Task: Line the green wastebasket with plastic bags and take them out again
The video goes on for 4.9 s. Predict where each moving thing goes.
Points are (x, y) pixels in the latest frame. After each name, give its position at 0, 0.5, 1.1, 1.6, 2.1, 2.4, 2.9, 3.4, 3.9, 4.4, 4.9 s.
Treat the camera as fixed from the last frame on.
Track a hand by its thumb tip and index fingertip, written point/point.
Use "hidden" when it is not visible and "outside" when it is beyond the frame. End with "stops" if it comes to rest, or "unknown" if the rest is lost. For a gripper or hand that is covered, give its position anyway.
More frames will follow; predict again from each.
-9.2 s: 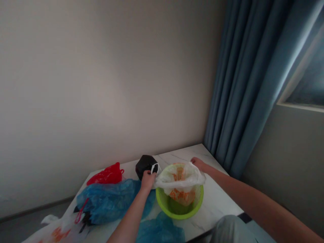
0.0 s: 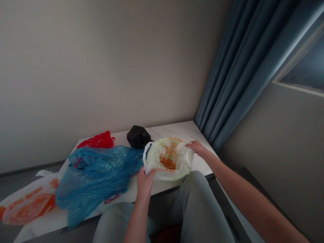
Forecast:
small white plastic bag with orange print: (169, 159) (170, 158) (170, 159) (172, 160) (173, 162) (173, 162) (172, 161) (173, 165) (175, 163) stops
left hand: (155, 169)/(152, 165) (153, 164)/(153, 160) (150, 167)/(149, 166) (155, 173)/(153, 174) (155, 174)/(156, 175) (156, 172)/(154, 179) (158, 169)/(161, 172) (157, 159)/(157, 164) (157, 155)/(156, 158) (159, 178)/(158, 183) (156, 177)/(150, 164)
right hand: (185, 146)/(186, 147) (188, 149)/(188, 150) (187, 158)/(191, 171) (189, 147)/(183, 152) (190, 151)/(186, 154) (189, 152)/(187, 153) (191, 153)/(187, 145) (191, 161)/(188, 157) (191, 149)/(191, 150) (193, 135)/(194, 140) (204, 132)/(198, 134)

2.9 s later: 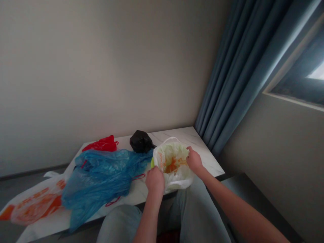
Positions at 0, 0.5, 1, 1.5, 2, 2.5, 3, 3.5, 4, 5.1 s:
small white plastic bag with orange print: (173, 164) (174, 168) (176, 166) (175, 166) (174, 163) (179, 166) (174, 169) (181, 176) (179, 175) (180, 179)
left hand: (160, 171)/(162, 174) (159, 162)/(158, 167) (158, 158)/(157, 161) (160, 180)/(159, 185) (158, 177)/(152, 166) (155, 178)/(140, 170) (160, 180)/(152, 166) (181, 177)/(187, 170) (179, 169)/(184, 168) (181, 171)/(178, 172)
right hand: (190, 157)/(187, 149) (190, 164)/(187, 160) (191, 152)/(190, 154) (193, 139)/(194, 144) (202, 137)/(196, 138) (199, 147)/(207, 135) (193, 155)/(186, 150) (184, 158)/(187, 159) (180, 175)/(175, 171) (178, 163)/(182, 171)

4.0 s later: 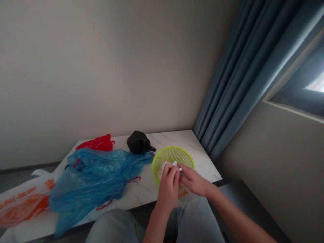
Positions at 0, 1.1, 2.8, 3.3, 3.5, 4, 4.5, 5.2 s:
small white plastic bag with orange print: (177, 180) (179, 183) (176, 182) (178, 182) (179, 176) (177, 172) (143, 157) (120, 185)
left hand: (178, 172)/(183, 172) (180, 175)/(177, 176) (172, 182)/(175, 187) (170, 177)/(171, 170) (160, 173)/(160, 168) (166, 176)/(166, 175) (116, 179)/(113, 178) (134, 199)/(136, 196)
right hand: (179, 179)/(174, 175) (177, 167)/(181, 175) (182, 184)/(177, 179) (188, 180)/(186, 180) (199, 176)/(196, 176) (201, 178)/(199, 179) (205, 210)/(205, 198) (199, 198)/(206, 188)

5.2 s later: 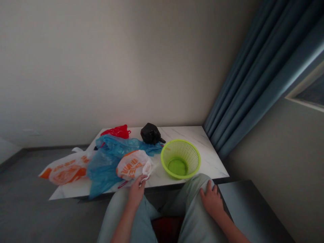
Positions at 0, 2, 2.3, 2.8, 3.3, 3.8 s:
small white plastic bag with orange print: (135, 165) (145, 156) stops
blue plastic bag with red drawstring: (105, 169) (164, 206) (168, 217) (168, 222) (156, 223) (157, 229)
right hand: (202, 189)/(211, 181) (179, 218)/(185, 188) (175, 231)/(174, 233) (173, 241)/(171, 229) (192, 217)/(194, 222) (178, 225)/(176, 228)

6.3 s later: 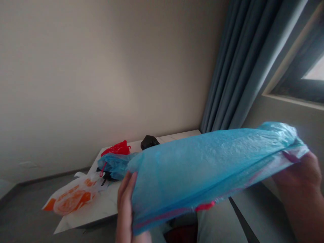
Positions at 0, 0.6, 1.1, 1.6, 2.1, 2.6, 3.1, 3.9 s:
blue plastic bag with red drawstring: (213, 169) (192, 164) (186, 173) (177, 180) (183, 165) (182, 162) (183, 165) (185, 166)
left hand: (141, 197)/(130, 176) (167, 179)/(166, 169) (159, 171)/(167, 175) (162, 170)/(164, 169) (161, 160)/(160, 163) (164, 150)/(165, 156) unknown
right hand: (283, 133)/(278, 126) (225, 170)/(218, 159) (197, 166)/(192, 160) unknown

